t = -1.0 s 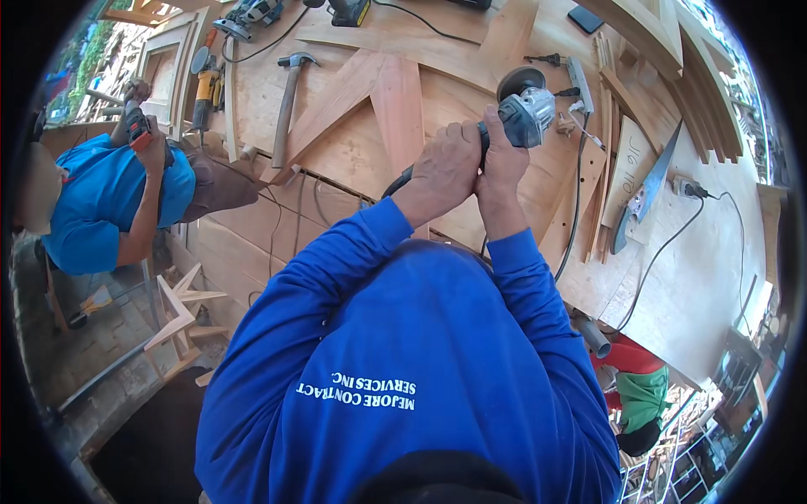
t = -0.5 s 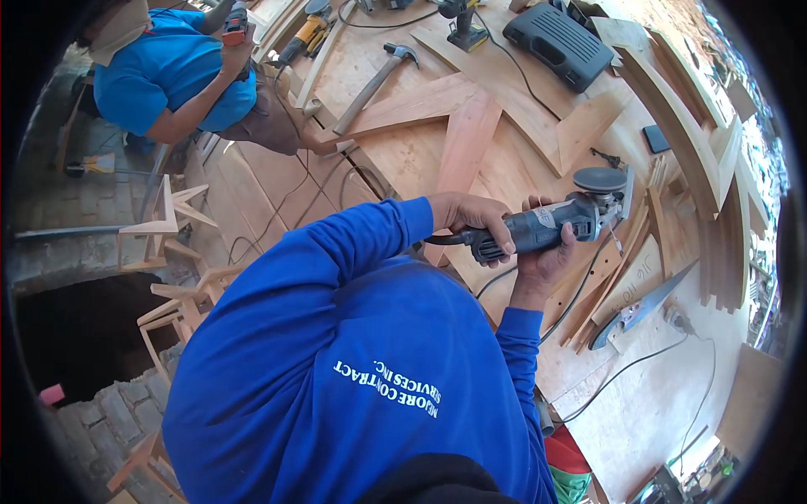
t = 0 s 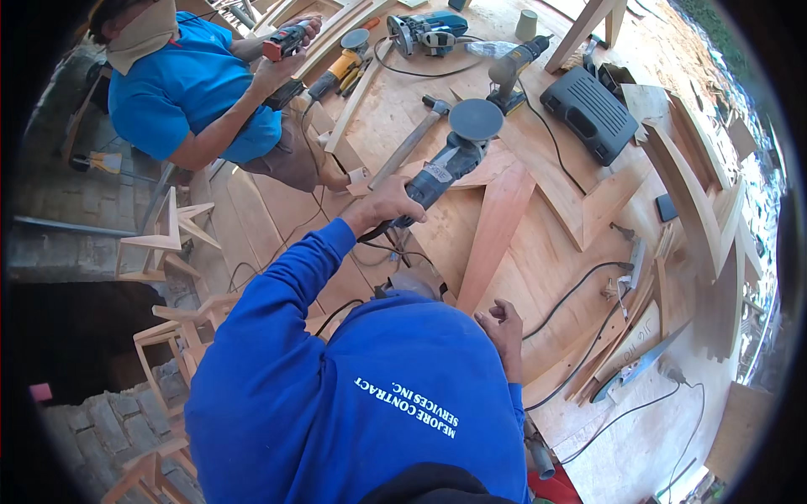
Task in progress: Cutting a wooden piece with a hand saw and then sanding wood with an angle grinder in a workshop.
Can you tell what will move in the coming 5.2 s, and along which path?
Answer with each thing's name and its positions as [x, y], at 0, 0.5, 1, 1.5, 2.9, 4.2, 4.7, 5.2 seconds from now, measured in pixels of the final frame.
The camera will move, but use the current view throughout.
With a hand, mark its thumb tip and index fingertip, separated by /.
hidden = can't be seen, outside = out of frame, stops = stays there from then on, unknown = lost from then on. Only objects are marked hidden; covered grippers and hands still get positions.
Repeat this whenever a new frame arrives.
blue-grey angle grinder with sanding disc: [444, 168] [376, 103] [394, 100] [397, 95] [390, 97] stops
V-shaped reddish wooden chair frame piece: [502, 171] [502, 171] [507, 177] [508, 180] [567, 206] [490, 189] [459, 151] [563, 178]
left hand: [423, 218]/[422, 204] [375, 146]/[371, 141] [385, 133]/[378, 129] [385, 125]/[371, 111] [455, 177]/[461, 184] [350, 207]/[382, 209] [494, 108]/[537, 39] [585, 149]/[559, 96]
right hand: [477, 315]/[495, 301] [449, 324]/[482, 321] [454, 320]/[480, 323] [461, 353]/[485, 355] [643, 450]/[679, 416] unknown

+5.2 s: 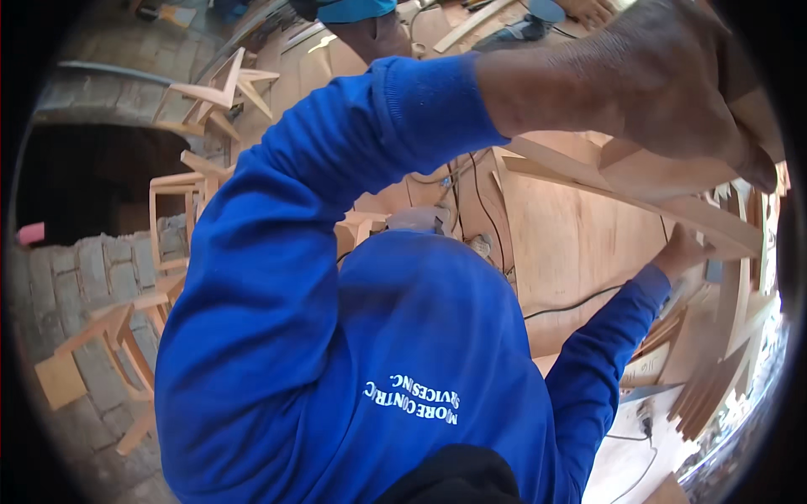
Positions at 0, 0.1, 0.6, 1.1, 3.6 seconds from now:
V-shaped reddish wooden chair frame piece: [656, 183] [614, 168] [435, 122] [387, 143] [246, 410]
left hand: [765, 152]/[749, 108] [727, 105]/[695, 35] [228, 98]/[255, 73] [298, 158]/[314, 156] [170, 449]/[156, 452]
right hand: [718, 259]/[714, 223] [728, 245]/[726, 212] [679, 126]/[662, 90] [428, 116]/[430, 90] [337, 104]/[343, 104]

